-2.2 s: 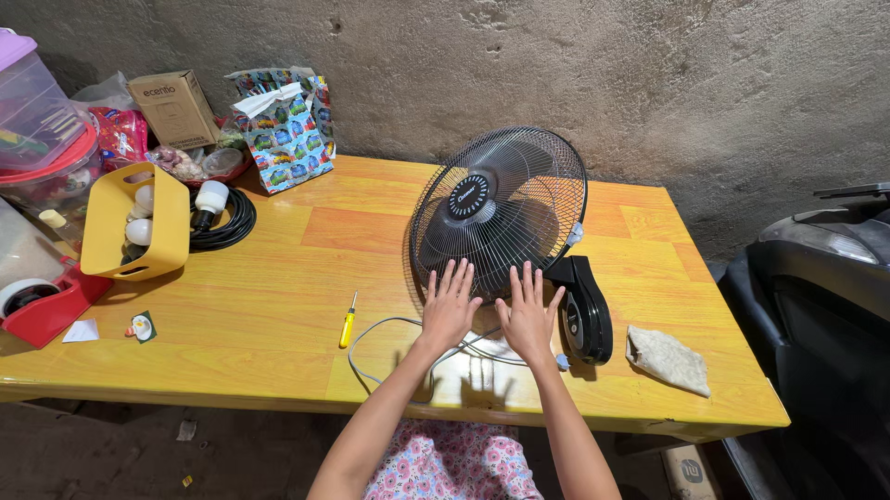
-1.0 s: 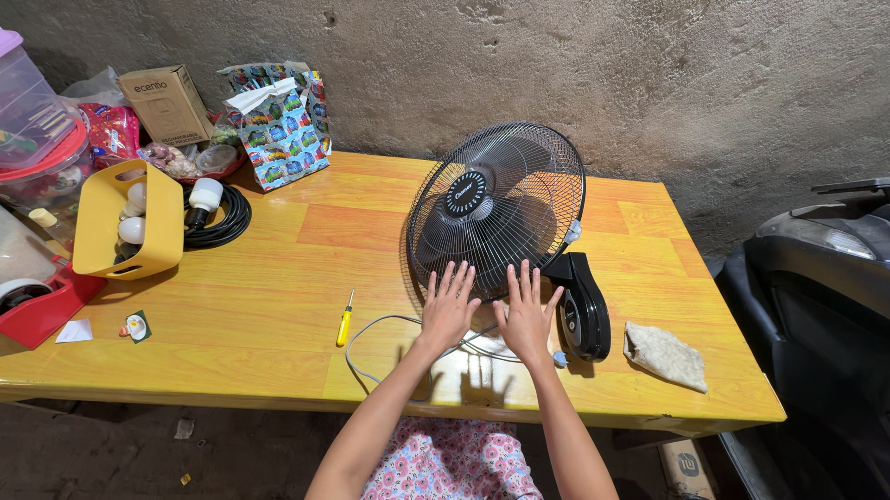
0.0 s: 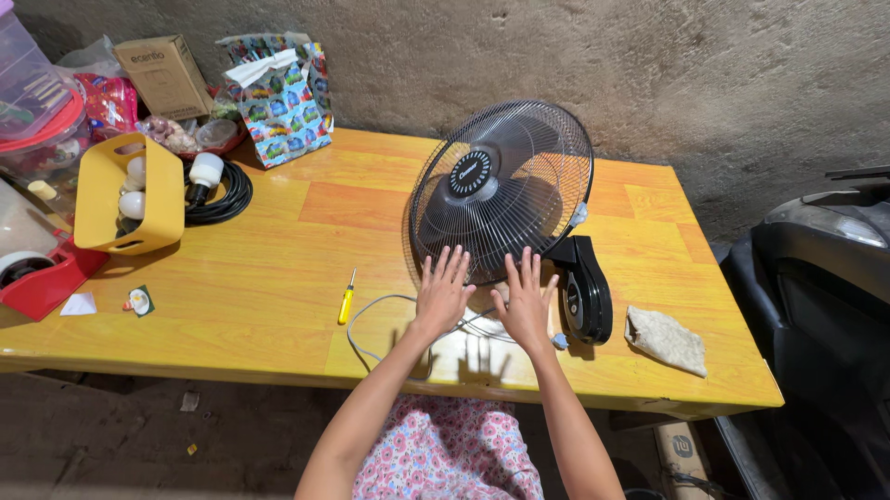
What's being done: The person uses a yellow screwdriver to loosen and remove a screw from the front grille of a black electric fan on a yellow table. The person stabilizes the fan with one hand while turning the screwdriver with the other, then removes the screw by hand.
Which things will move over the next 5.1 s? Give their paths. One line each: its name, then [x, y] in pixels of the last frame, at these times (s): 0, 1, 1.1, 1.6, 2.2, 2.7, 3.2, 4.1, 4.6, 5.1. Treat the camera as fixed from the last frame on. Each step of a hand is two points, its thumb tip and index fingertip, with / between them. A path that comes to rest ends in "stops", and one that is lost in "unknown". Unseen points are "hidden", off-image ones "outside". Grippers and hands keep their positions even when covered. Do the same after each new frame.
grey power cord with plug: [396, 308] [443, 310] [446, 308] [446, 236] [430, 217] [369, 130] [405, 130] [478, 83] [528, 75] [543, 62]
left hand: [473, 287]/[465, 253] [440, 334]/[434, 288] [441, 335]/[437, 289] [391, 269]/[398, 302] [393, 271]/[416, 290] [367, 228]/[376, 238] [348, 197]/[348, 196] [421, 194]/[422, 187] [436, 172]/[432, 179] [560, 114]/[557, 111]
right hand: [494, 292]/[509, 256] [472, 318]/[476, 315] [471, 310]/[472, 309] [544, 277]/[544, 281] [426, 306]/[425, 308] [458, 166]/[447, 173] [511, 120]/[516, 114] [532, 71]/[515, 66] [577, 77]/[585, 76] [587, 87]/[598, 94]

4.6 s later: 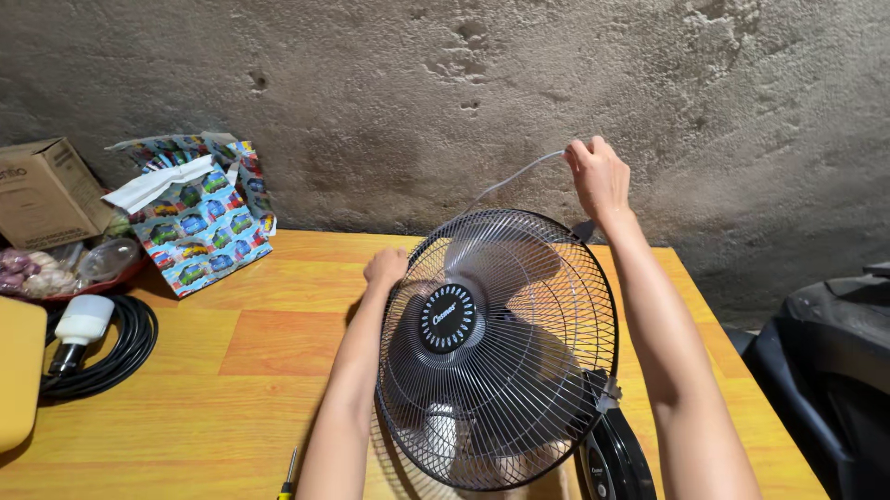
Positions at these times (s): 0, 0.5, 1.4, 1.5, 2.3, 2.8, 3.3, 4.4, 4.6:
black electric fan: [498, 353] [482, 325] [486, 283] [480, 278] [403, 333] [373, 353] [345, 371] [448, 349] [448, 349]
yellow screwdriver: [288, 482] [288, 482] [288, 482] [288, 482] [288, 482] [288, 482] [288, 482] [262, 470] [273, 452]
grey power cord with plug: [503, 181] [521, 169] [597, 294] [588, 297] [599, 361] [611, 435] stops
left hand: [396, 256]/[393, 262] [545, 201]/[540, 193] [541, 196]/[540, 176] [533, 213]/[533, 186] [386, 362]/[321, 328] [347, 405]/[296, 359] [309, 433]/[257, 388] [257, 495]/[253, 459] [257, 492]/[253, 462]
right hand: [564, 156]/[574, 154] [574, 158]/[588, 165] [593, 253]/[590, 250] [584, 262]/[582, 261] [482, 345]/[521, 304] [453, 389]/[487, 337] [404, 439]/[448, 374] [269, 487]/[263, 462] [261, 484]/[267, 465]

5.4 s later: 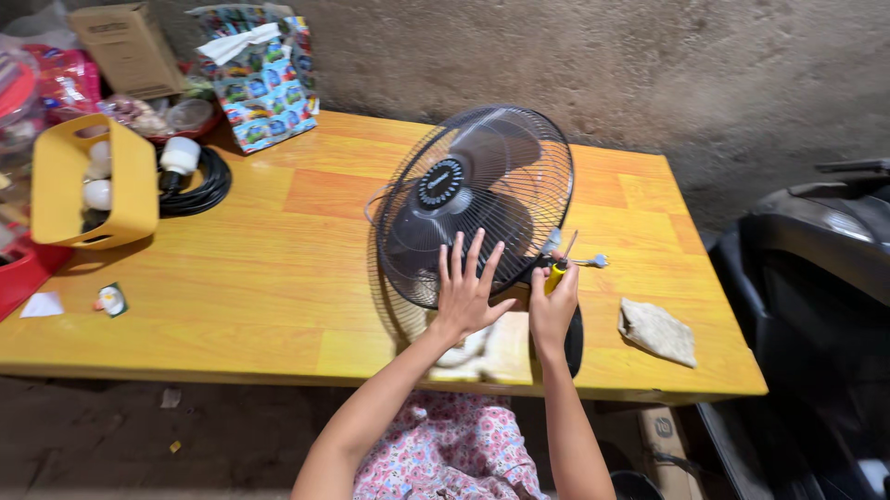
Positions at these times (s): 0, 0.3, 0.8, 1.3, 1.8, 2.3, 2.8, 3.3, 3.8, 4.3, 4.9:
yellow screwdriver: [558, 269] [554, 263] [551, 248] [523, 284] [522, 287] [521, 290] [521, 290] [525, 292] [535, 291] [538, 295] [534, 288]
left hand: [513, 301]/[495, 243] [499, 297]/[501, 249] [505, 296]/[505, 238] [521, 287]/[510, 235] [550, 238]/[562, 212] [550, 242]/[562, 228] [549, 243]/[560, 229] [553, 246]/[565, 233] stops
right hand: [538, 268]/[553, 255] [539, 260]/[553, 252] [543, 242]/[549, 240] [544, 277]/[545, 263] [538, 283]/[546, 270] [536, 287]/[544, 272] [534, 287]/[544, 272] [549, 283]/[536, 279] [539, 277]/[553, 286] [563, 287]/[556, 285] [541, 284]/[549, 284]

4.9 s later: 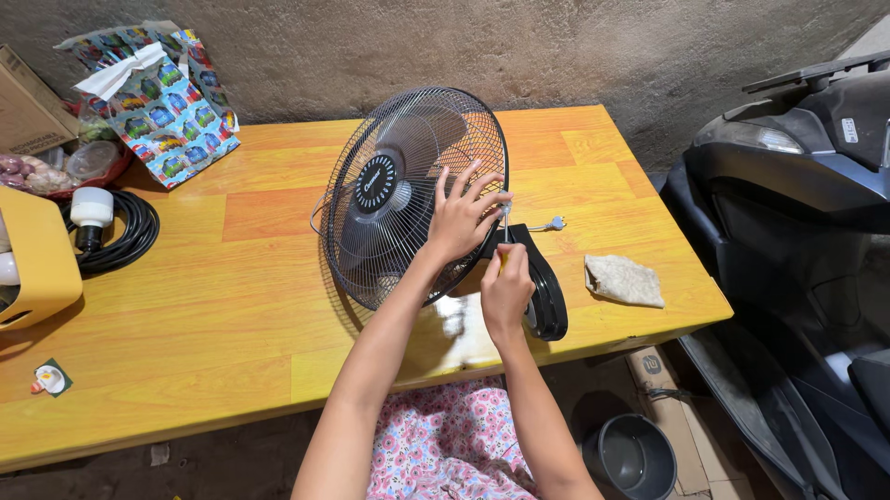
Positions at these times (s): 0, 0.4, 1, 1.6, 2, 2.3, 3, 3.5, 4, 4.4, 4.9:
yellow screwdriver: [505, 250] [502, 263] [499, 266] [498, 263] [505, 264] [503, 271] [506, 251] [512, 258] [502, 263] [505, 258] [510, 260]
right hand: [496, 251]/[504, 250] [508, 250]/[511, 241] [511, 257]/[491, 256] [489, 254]/[489, 265] [497, 258]/[510, 256] [500, 253]/[494, 266] [503, 246]/[491, 255] [504, 248]/[502, 249] [511, 250]/[501, 247] [498, 246]/[511, 249] [499, 249]/[513, 249]

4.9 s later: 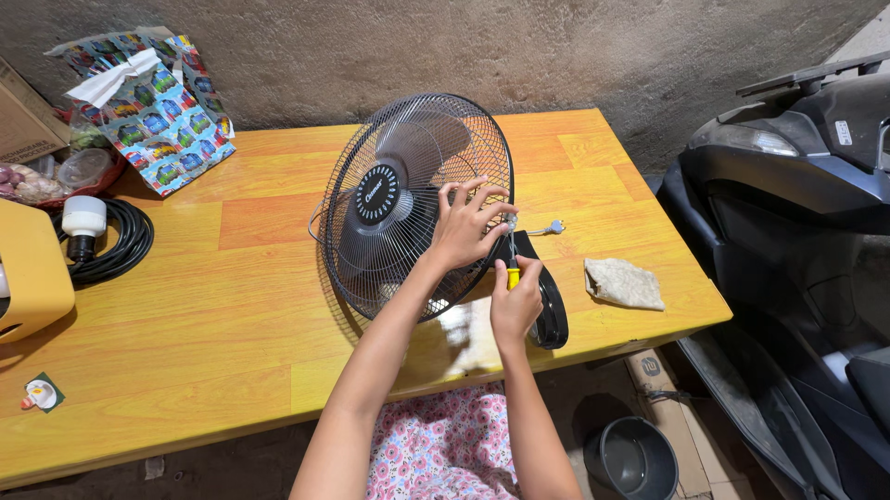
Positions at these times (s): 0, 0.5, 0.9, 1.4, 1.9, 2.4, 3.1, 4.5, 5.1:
right hand: [502, 261]/[516, 260] [509, 267]/[492, 266] [502, 266]/[491, 272] [493, 263]/[501, 278] [511, 263]/[498, 262] [507, 271]/[493, 276] [508, 270]/[516, 274] [499, 271]/[511, 268] [518, 263]/[491, 264]

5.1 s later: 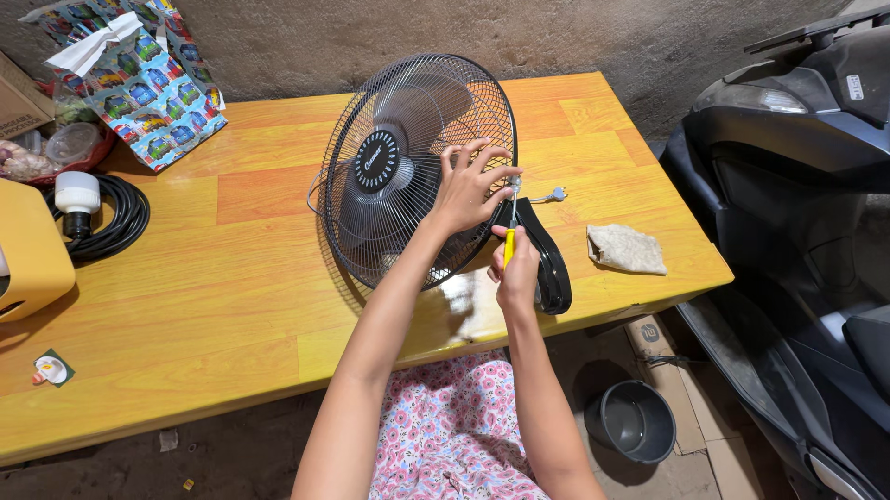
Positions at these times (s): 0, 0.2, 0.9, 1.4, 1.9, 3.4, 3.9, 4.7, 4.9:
yellow screwdriver: [510, 233] [508, 241] [512, 230] [513, 221] [504, 240] [507, 235] [511, 219] [522, 216] [531, 228]
right hand: [521, 228]/[493, 230] [522, 228]/[500, 233] [505, 226]/[518, 228] [515, 225]/[512, 223] [510, 223]/[506, 222] [513, 231]/[495, 233] [512, 221]/[495, 228] [517, 224]/[532, 212] [528, 227]/[530, 217]

